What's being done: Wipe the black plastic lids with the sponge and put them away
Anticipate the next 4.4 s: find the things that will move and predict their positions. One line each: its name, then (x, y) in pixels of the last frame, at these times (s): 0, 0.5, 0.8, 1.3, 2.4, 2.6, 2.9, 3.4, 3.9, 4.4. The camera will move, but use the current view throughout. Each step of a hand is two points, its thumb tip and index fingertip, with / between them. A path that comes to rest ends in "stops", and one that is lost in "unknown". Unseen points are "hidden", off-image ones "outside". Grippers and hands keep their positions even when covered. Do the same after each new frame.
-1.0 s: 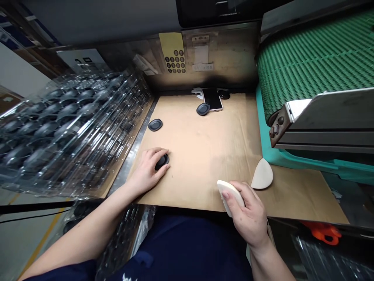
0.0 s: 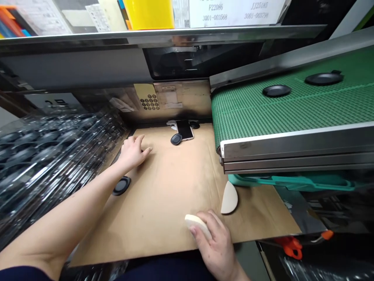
white sponge: (198, 226) (197, 227) (197, 225) (198, 225) (192, 238) (187, 238) (162, 237) (168, 224) (171, 231) (156, 235)
black oval plastic lid: (176, 139) (176, 140) (170, 161) (153, 222) (159, 225) (161, 222) (165, 225) (164, 227) (162, 228) (159, 225)
left hand: (153, 149)/(146, 137) (183, 142)/(180, 134) (174, 164)/(173, 165) (152, 216)/(153, 211) (157, 204)/(169, 214) (156, 208)/(173, 208) (160, 211)/(182, 204) (160, 214)/(181, 204) (158, 214)/(175, 209) (149, 202)/(168, 217)
right hand: (195, 225)/(193, 223) (196, 226)/(193, 224) (195, 225)/(193, 222) (194, 224)/(195, 219) (189, 241)/(187, 232) (185, 242)/(182, 231) (167, 239)/(164, 229) (169, 233)/(168, 224) (169, 235)/(169, 229) (157, 241)/(154, 231)

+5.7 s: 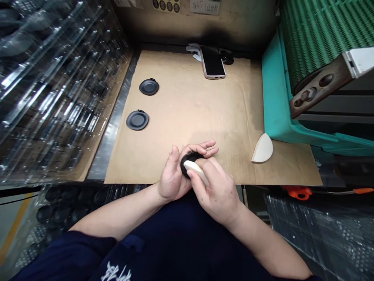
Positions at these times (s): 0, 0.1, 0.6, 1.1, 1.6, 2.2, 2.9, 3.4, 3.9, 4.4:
white sponge: (196, 171) (197, 178) (193, 171) (189, 180) (207, 168) (206, 171) (196, 177) (196, 173) (200, 170) (190, 179)
left hand: (176, 142)/(204, 155) (175, 142)/(204, 155) (176, 144)/(204, 153) (183, 145)/(200, 147) (193, 148)/(213, 147) (187, 144)/(207, 149) (185, 145)/(216, 148) (194, 153)/(216, 148) (187, 148)/(209, 157) (177, 143)/(208, 158)
right hand: (194, 173)/(192, 169) (194, 175)/(190, 171) (190, 177)/(189, 170) (196, 181)/(194, 173) (207, 170)/(206, 164) (201, 176)/(200, 169) (205, 178)/(199, 171) (205, 176)/(199, 169) (202, 177)/(199, 172) (192, 179)/(189, 172)

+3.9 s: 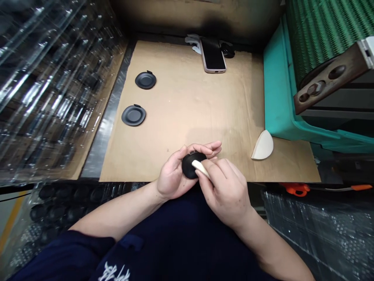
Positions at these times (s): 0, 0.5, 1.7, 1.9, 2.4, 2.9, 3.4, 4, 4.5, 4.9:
white sponge: (200, 168) (190, 177) (212, 163) (212, 158) (208, 170) (196, 186) (207, 183) (193, 182) (193, 185) (203, 166)
left hand: (187, 144)/(210, 154) (176, 139)/(208, 155) (194, 149)/(214, 148) (198, 151)/(217, 149) (194, 147)/(215, 145) (192, 146)/(215, 145) (190, 150)/(218, 148) (193, 149)/(219, 148) (192, 148)/(220, 148) (197, 153)/(221, 151)
right hand: (202, 174)/(199, 169) (191, 177)/(188, 169) (212, 167)/(210, 159) (214, 164)/(212, 155) (209, 175)/(206, 167) (201, 189)/(197, 181) (211, 186)/(207, 180) (199, 185)/(194, 179) (199, 187)/(196, 181) (211, 169)/(207, 163)

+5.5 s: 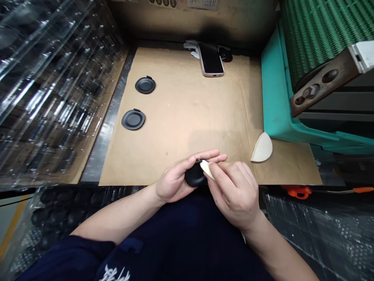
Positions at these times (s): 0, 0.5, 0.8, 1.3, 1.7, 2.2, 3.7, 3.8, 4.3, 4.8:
white sponge: (206, 169) (204, 170) (204, 171) (203, 172) (201, 173) (202, 174) (206, 170) (206, 178) (199, 182) (225, 182)
left hand: (194, 156)/(219, 154) (195, 156)/(219, 153) (195, 155)/(218, 153) (195, 157)/(219, 154) (195, 157)/(218, 155) (196, 157)/(218, 155) (197, 156)/(219, 152) (196, 156)/(218, 152) (196, 154)/(218, 151) (179, 144)/(216, 151)
right hand: (211, 171)/(209, 165) (207, 173)/(205, 167) (208, 174)/(205, 168) (206, 175)/(204, 170) (205, 176)/(202, 171) (205, 176)/(203, 170) (209, 176)/(205, 171) (208, 180)/(205, 178) (204, 182)/(201, 182) (221, 183)/(221, 176)

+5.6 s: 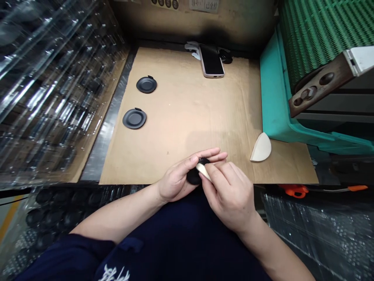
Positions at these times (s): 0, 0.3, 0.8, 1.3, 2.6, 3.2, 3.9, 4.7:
white sponge: (203, 171) (209, 178) (201, 181) (204, 179) (205, 184) (232, 165) (233, 167) (235, 168)
black oval plastic lid: (198, 171) (199, 172) (199, 171) (198, 170) (196, 171) (195, 169) (179, 153) (157, 125)
left hand: (197, 156)/(219, 151) (197, 157)/(219, 151) (196, 156)/(219, 152) (196, 156)/(218, 154) (193, 155)/(217, 149) (190, 153)/(212, 146) (182, 145)/(182, 149) (164, 131)/(162, 117)
right hand: (205, 175)/(203, 168) (210, 180)/(208, 182) (201, 183)/(199, 182) (204, 180)/(200, 175) (210, 184)/(208, 179) (227, 165)/(225, 160) (228, 163)/(228, 161) (232, 163)/(230, 162)

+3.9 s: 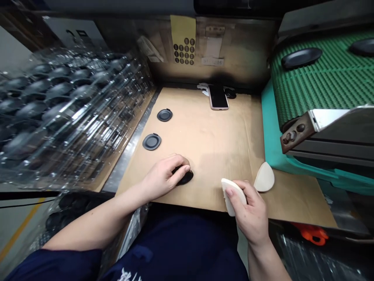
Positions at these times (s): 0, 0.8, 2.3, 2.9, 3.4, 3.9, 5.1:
white sponge: (233, 194) (234, 195) (233, 194) (218, 204) (202, 192) (204, 187) (201, 193)
black oval plastic lid: (183, 175) (168, 148) (153, 143) stops
black oval plastic lid: (302, 58) (302, 58) hidden (219, 188) (204, 187) (200, 186) (202, 184)
left hand: (187, 168)/(186, 171) (174, 153)/(173, 140) unknown
right hand: (228, 189)/(228, 187) (231, 190)/(229, 189) (231, 192)/(229, 192) (216, 204)/(216, 198) (206, 196)/(204, 188) (205, 193)/(203, 188) (202, 196)/(200, 193)

